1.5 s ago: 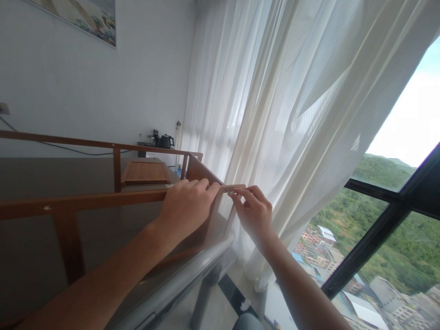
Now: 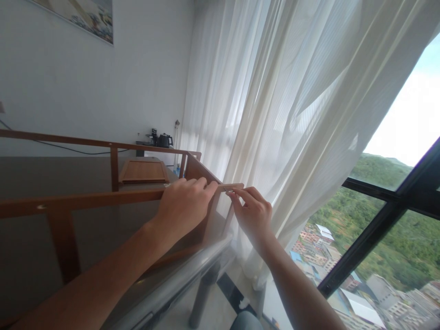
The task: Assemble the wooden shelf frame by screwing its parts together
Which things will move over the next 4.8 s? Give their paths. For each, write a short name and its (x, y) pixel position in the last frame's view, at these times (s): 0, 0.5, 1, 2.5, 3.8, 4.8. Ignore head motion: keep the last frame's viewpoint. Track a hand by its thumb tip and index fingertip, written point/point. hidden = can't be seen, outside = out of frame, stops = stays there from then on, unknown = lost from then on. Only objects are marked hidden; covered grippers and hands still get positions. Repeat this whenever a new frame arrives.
wooden shelf frame: (64, 239) (63, 239) (63, 239) (47, 244) (45, 209) (41, 211)
small metal hex key: (230, 193) (230, 193) (231, 193) (224, 261) (218, 240) (221, 252)
left hand: (207, 190)/(207, 194) (209, 189)/(208, 193) (208, 191)/(209, 191) (195, 247)/(189, 254) (196, 235)/(192, 244) (198, 234)/(192, 244)
right hand: (232, 192)/(231, 192) (232, 192)/(230, 192) (233, 193)/(230, 192) (221, 257)/(214, 256) (221, 239)/(208, 239) (219, 243)/(211, 244)

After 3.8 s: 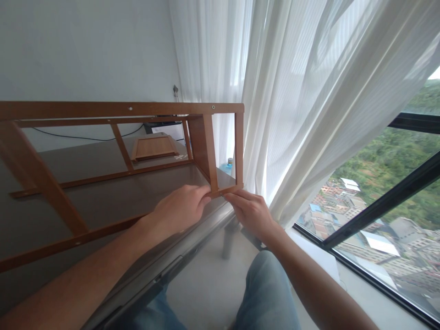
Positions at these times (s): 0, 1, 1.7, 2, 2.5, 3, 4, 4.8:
wooden shelf frame: (49, 185) (46, 187) (46, 185) (50, 187) (80, 183) (65, 181) (49, 188) (55, 188)
small metal hex key: (230, 199) (234, 209) (229, 200) (232, 201) (232, 204) stops

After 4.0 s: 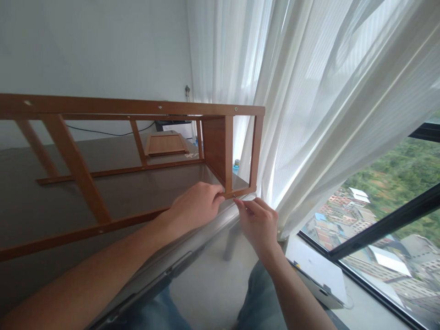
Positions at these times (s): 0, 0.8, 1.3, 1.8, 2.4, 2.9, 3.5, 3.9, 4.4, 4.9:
wooden shelf frame: (81, 176) (84, 176) (85, 176) (85, 175) (84, 176) (83, 176) (84, 176) (85, 177) (85, 179) (97, 188)
small metal hex key: (242, 205) (243, 205) (244, 205) (244, 206) (244, 207) (244, 207) (243, 207) (243, 207) (240, 204) (246, 220)
right hand: (238, 199)/(238, 208) (237, 199)/(239, 208) (238, 199)/(240, 210) (238, 198)/(241, 213) (238, 198)/(241, 213) (238, 199)/(243, 216) (238, 199)/(243, 218) (238, 199)/(243, 217) (238, 201)/(236, 208) (243, 216)/(237, 219)

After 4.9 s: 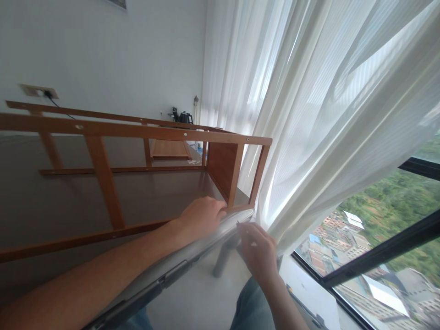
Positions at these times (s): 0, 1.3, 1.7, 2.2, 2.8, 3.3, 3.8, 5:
wooden shelf frame: (107, 186) (122, 202) (109, 194) (134, 206) (127, 198) (120, 177) (141, 125) (110, 82)
small metal hex key: (246, 234) (244, 250) (248, 160) hidden hidden hidden hidden hidden
left hand: (225, 212)/(221, 219) (129, 225)/(147, 213) (115, 136)/(105, 154) (125, 175)/(104, 189) (127, 154)/(93, 164) (117, 120)/(72, 117) unknown
right hand: (243, 230)/(237, 232) (233, 248)/(227, 246) (233, 157)/(222, 154) unknown

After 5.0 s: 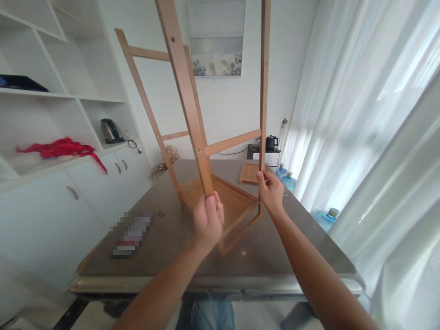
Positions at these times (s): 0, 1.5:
wooden shelf frame: (232, 142) (279, 149)
left hand: (211, 196)/(218, 204) (201, 192)/(202, 191)
right hand: (258, 173)/(260, 184) (268, 184)/(269, 179)

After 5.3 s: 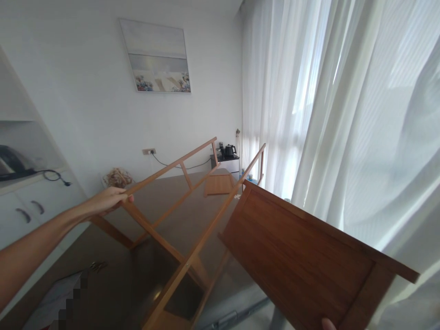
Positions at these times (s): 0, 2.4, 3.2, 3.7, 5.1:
wooden shelf frame: (220, 261) (232, 227) (232, 230) (232, 230) (219, 247)
wooden shelf panel: hidden (260, 153) (217, 167) (208, 171) (204, 200)
left hand: (129, 198)/(132, 200) (131, 283)/(109, 291) (211, 150)/(212, 146) (201, 152)/(200, 152) (203, 202)/(203, 203)

